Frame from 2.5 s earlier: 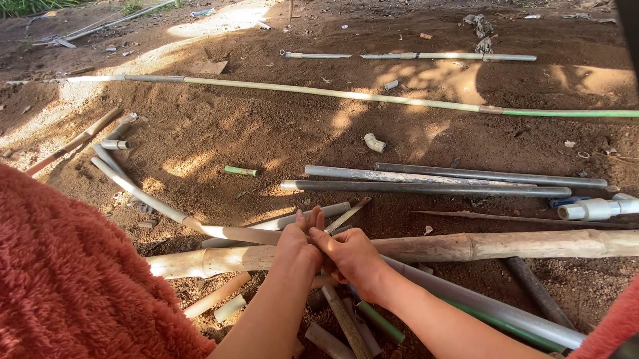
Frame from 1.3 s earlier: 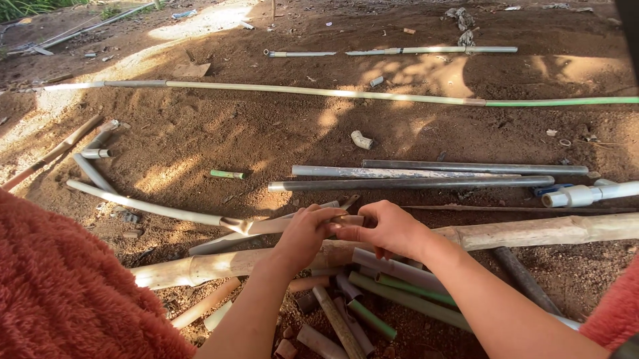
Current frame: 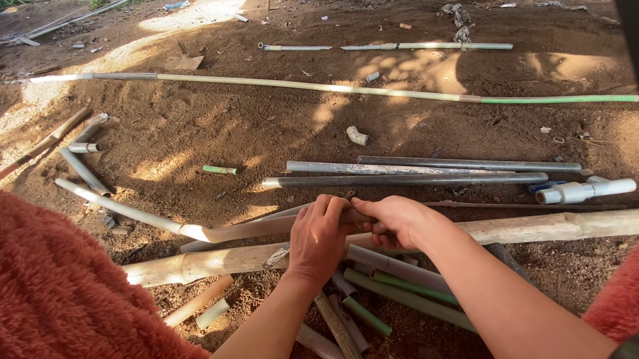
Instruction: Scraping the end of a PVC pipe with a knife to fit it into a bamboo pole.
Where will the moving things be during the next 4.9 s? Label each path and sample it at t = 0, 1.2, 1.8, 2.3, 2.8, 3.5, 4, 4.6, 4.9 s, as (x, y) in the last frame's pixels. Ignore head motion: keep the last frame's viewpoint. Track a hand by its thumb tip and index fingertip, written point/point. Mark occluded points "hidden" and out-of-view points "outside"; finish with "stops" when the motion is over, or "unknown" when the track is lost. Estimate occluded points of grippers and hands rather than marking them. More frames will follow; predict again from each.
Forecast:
pale PVC pipe with brown end section: (205, 233) (211, 213) (223, 220) (228, 224) (237, 224) (203, 191) (172, 179) (154, 179) (138, 175)
wide purplish-grey PVC pipe: (431, 279) (505, 303) (546, 259) (578, 263) (580, 246) (532, 275) (492, 260) (446, 254) (319, 217)
left hand: (353, 225)/(346, 208) (359, 214)/(370, 208) (371, 230)/(380, 228) (374, 244)/(383, 240) (381, 247)/(394, 231) (289, 209)/(307, 221) (242, 191)/(263, 209) (231, 193)/(246, 199) (219, 191)/(232, 200)
right hand: (352, 200)/(363, 228) (400, 282)/(399, 265) (443, 244)/(438, 256) (464, 248)/(453, 254) (459, 240)/(452, 245) (434, 284)/(425, 287) (342, 251)/(347, 240) (313, 244)/(328, 248) (296, 241)/(301, 252)

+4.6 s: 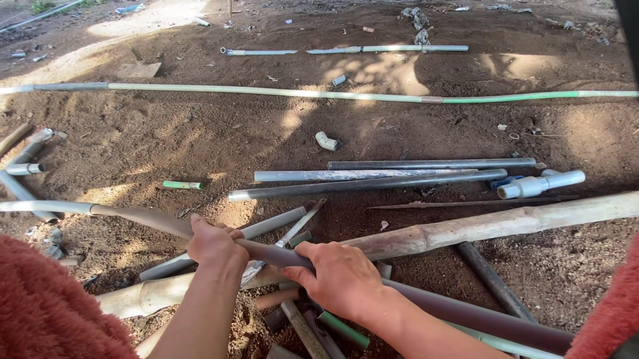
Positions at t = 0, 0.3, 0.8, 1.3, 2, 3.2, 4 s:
pale PVC pipe with brown end section: (98, 209) (78, 207) (78, 243) (74, 252) (64, 256) (81, 275) (152, 255)
wide purplish-grey PVC pipe: (424, 301) (284, 265) (417, 307) (404, 308) (399, 307) (410, 297) (499, 321)
left hand: (193, 217)/(210, 222) (179, 215)/(194, 224) (205, 242)/(219, 249) (226, 263)/(222, 263) (223, 252)/(217, 260) (249, 254)/(242, 265) (211, 260)/(228, 247)
right hand: (285, 269)/(302, 270) (266, 267)/(273, 278) (260, 309)/(290, 291) (302, 293)/(302, 287) (288, 297)/(293, 285) (295, 286)/(297, 277) (318, 294)/(323, 288)

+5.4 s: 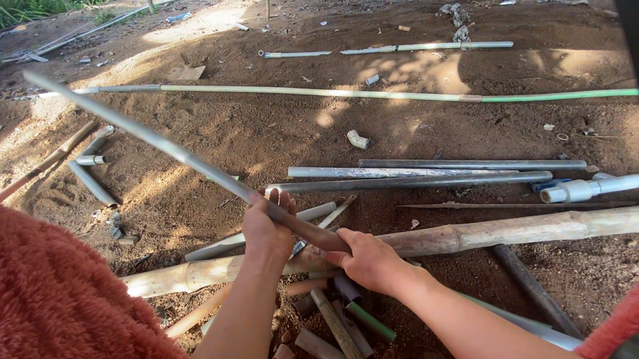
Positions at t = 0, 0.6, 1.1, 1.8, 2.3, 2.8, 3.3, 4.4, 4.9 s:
pale PVC pipe with brown end section: (205, 168) (259, 198) (243, 191) (274, 199) (284, 200) (282, 206) (290, 197) (285, 203) (292, 203)
left hand: (257, 203)/(262, 193) (278, 210)/(287, 203) (253, 203)/(274, 200) (314, 209)/(328, 218) (323, 215)/(331, 224) (316, 216)/(331, 219) (325, 206)/(331, 215) (326, 209)/(325, 216) (336, 214)/(343, 220)
right hand: (324, 253)/(333, 235) (325, 254)/(349, 255) (326, 261)/(331, 261) (335, 238)/(344, 263) (335, 235)/(343, 261) (339, 231)/(347, 261) (349, 228)/(350, 254) (337, 232)/(345, 256) (343, 233)/(350, 254)

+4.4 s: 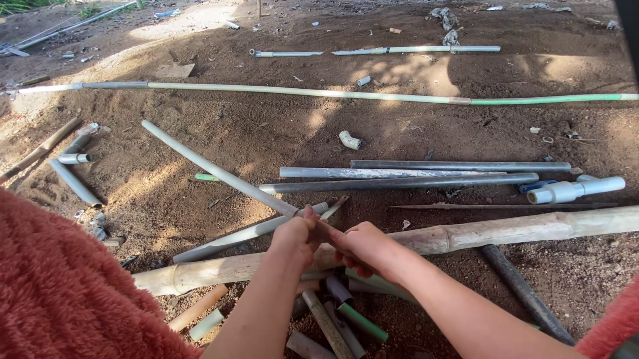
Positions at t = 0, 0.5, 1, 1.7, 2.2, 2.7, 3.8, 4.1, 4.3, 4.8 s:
pale PVC pipe with brown end section: (275, 203) (282, 204) (282, 200) (285, 205) (286, 201) (285, 201) (250, 232) (255, 231) stops
left hand: (316, 210)/(315, 217) (325, 215)/(333, 221) (318, 210)/(331, 223) (335, 214)/(342, 225) (335, 235)/(336, 227) (335, 215)/(340, 223) (235, 212)/(243, 213) (218, 208)/(239, 215) (219, 204)/(239, 217) (221, 193)/(239, 213)
right hand: (326, 233)/(334, 257) (332, 233)/(340, 255) (337, 231)/(341, 254) (332, 231)/(340, 254) (344, 230)/(344, 256) (331, 226)/(339, 255) (300, 251)/(302, 279) (305, 255)/(306, 271) (308, 254)/(310, 271) (312, 257)/(311, 275)

